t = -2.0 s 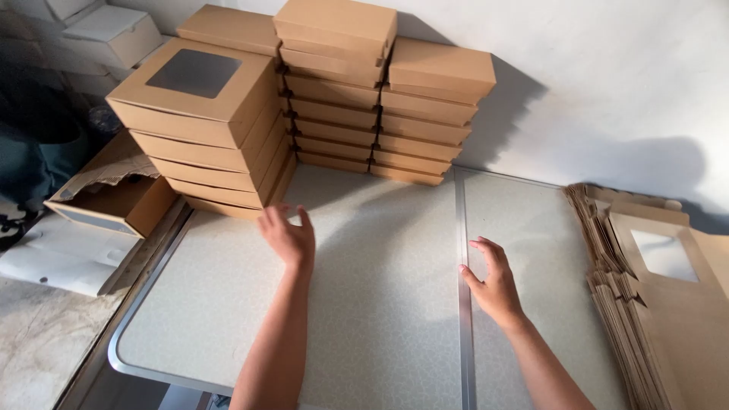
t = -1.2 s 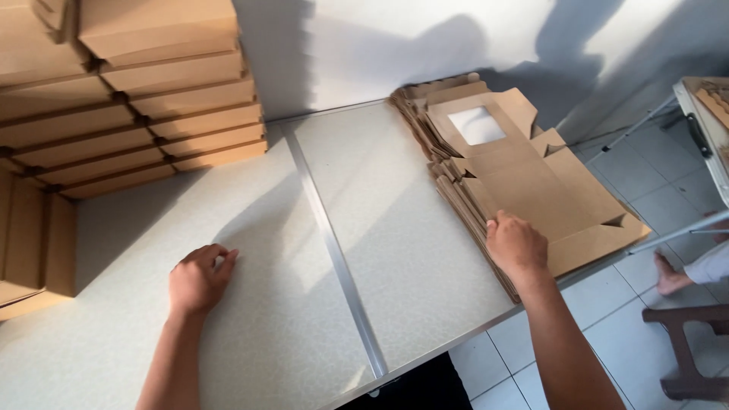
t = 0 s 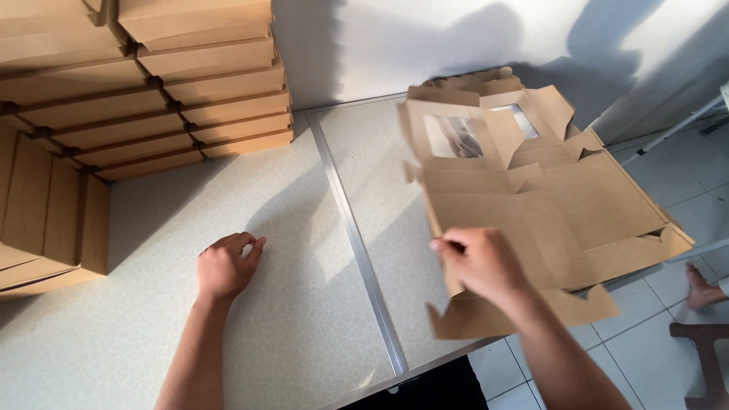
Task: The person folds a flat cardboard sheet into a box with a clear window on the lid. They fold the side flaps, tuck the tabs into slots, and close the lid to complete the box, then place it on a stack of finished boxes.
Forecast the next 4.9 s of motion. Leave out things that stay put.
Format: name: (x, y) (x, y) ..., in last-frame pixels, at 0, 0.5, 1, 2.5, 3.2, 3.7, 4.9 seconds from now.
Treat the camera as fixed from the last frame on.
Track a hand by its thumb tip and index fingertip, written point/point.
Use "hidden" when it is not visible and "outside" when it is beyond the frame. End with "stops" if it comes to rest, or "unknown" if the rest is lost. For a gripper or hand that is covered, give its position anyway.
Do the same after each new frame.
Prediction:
flat brown cardboard box blank with clear window: (492, 211) (363, 272) (326, 281) (334, 279) (328, 276) stops
left hand: (260, 242)/(254, 247) (266, 242)/(257, 227) (262, 250)/(256, 229) (311, 196)/(274, 171) stops
right hand: (440, 248)/(437, 254) (305, 326)/(323, 328) (295, 286)/(303, 289) (312, 171)/(314, 168) (290, 163)/(290, 168) (285, 166)/(293, 164) (323, 151)/(321, 158)

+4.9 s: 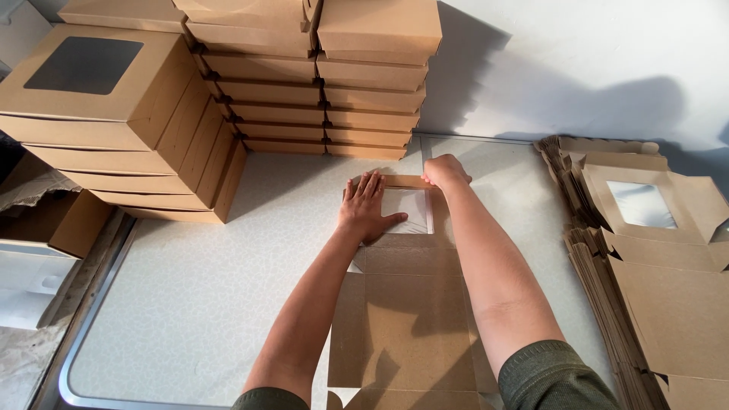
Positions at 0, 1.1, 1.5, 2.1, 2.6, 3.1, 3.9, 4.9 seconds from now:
flat brown cardboard box blank with clear window: (401, 296) (410, 285) (404, 281) (406, 282) (406, 276) stops
left hand: (408, 214)/(383, 178) (406, 204)/(381, 167) (405, 202)/(385, 177) (436, 229)/(421, 203) stops
right hand: (428, 173)/(423, 179) (444, 214)/(444, 202) (439, 218)/(436, 210) (442, 218)/(438, 209) (446, 220)/(452, 196) (445, 212)/(447, 210) (440, 183)/(446, 181) (465, 195)/(462, 207)

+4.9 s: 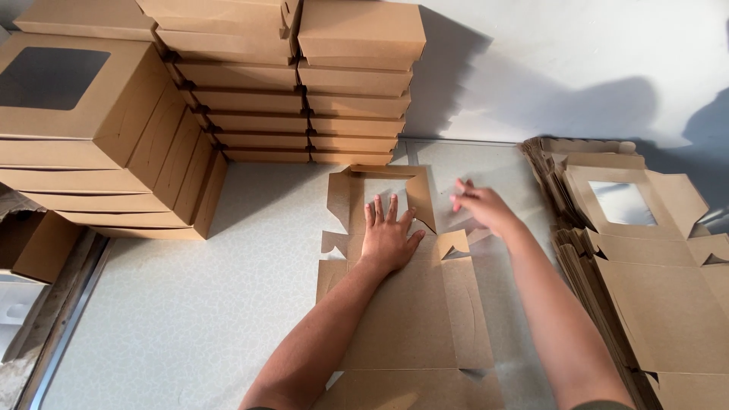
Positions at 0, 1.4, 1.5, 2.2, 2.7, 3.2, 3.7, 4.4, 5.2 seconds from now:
left hand: (424, 233)/(413, 211) (432, 241)/(414, 209) (432, 241)/(414, 209) (433, 241)/(414, 209) (432, 242)/(413, 209) (428, 241)/(414, 209) (394, 207)/(363, 179) (391, 213)/(384, 197) (356, 207)/(356, 202)
right hand: (453, 202)/(450, 214) (441, 244)/(440, 241) (441, 240)/(440, 239) (442, 237)/(444, 237) (443, 247)/(447, 246) (435, 258)/(436, 244) (420, 263)/(419, 228) (404, 209)/(413, 213) (372, 195)/(375, 179)

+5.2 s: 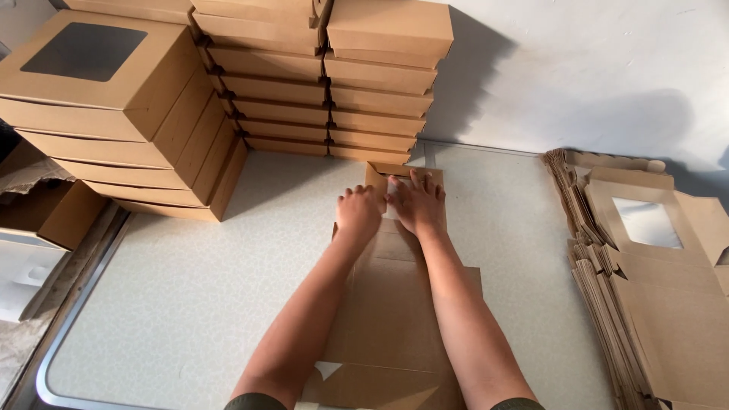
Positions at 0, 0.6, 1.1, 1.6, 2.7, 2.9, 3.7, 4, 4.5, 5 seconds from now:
left hand: (370, 204)/(370, 200) (359, 183)/(356, 185) (355, 167)/(356, 171) (360, 172)/(361, 178) (364, 223)/(358, 222) (369, 223)/(344, 220) (370, 252)/(367, 252) (372, 251)/(368, 249) (363, 244)/(361, 242) (358, 230)/(353, 232)
right hand: (387, 194)/(391, 178) (389, 192)/(394, 178) (386, 191)/(394, 178) (388, 193)/(395, 177) (385, 194)/(394, 180) (384, 195)/(394, 180) (394, 191)/(397, 184) (383, 227)/(375, 190) (378, 240)/(378, 216) (377, 238)/(377, 214)

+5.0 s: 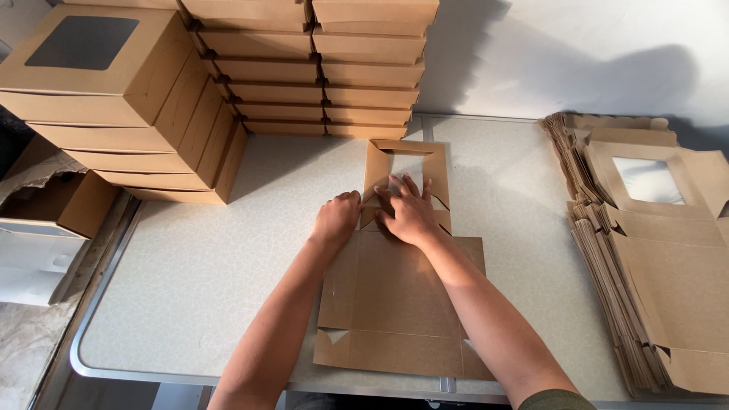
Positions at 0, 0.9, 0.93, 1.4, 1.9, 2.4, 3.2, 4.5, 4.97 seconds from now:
left hand: (358, 206)/(353, 208) (360, 223)/(357, 221) (360, 223)/(358, 221) (362, 224)/(364, 220) (368, 235)/(367, 225) (398, 254)/(385, 227) (424, 308)/(437, 266) stops
right hand: (376, 212)/(375, 190) (376, 213)/(376, 191) (376, 213)/(376, 192) (416, 201)/(415, 184) (480, 255)/(475, 251) (448, 269)/(447, 260) (456, 231)/(462, 235) (454, 257)/(469, 265) (457, 289)/(471, 295)

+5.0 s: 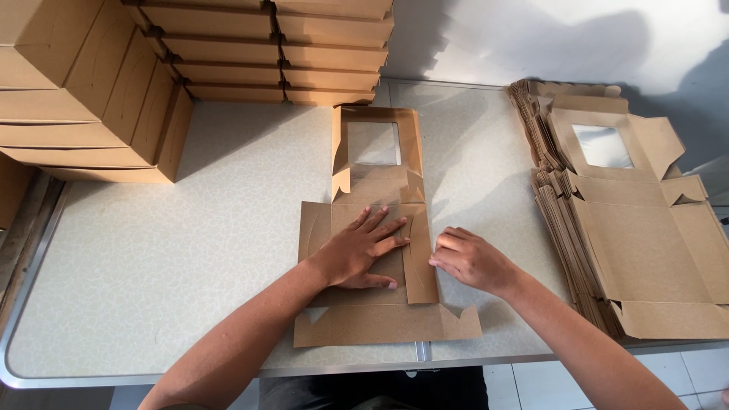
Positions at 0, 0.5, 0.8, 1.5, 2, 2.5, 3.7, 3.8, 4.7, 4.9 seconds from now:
left hand: (398, 285)/(409, 240) (397, 286)/(409, 240) (398, 286)/(410, 241) (389, 274)/(393, 248) (284, 214)/(284, 210) (341, 227)/(332, 225) (327, 232)/(321, 229) (327, 235)/(321, 234) (327, 288)/(326, 286) (327, 297)/(327, 296)
right hand: (431, 260)/(445, 265) (434, 296)/(448, 295) (433, 301)/(445, 290) (356, 211)/(353, 185) (358, 214)/(360, 193) (354, 223)/(360, 196) (352, 230)/(360, 197) stops

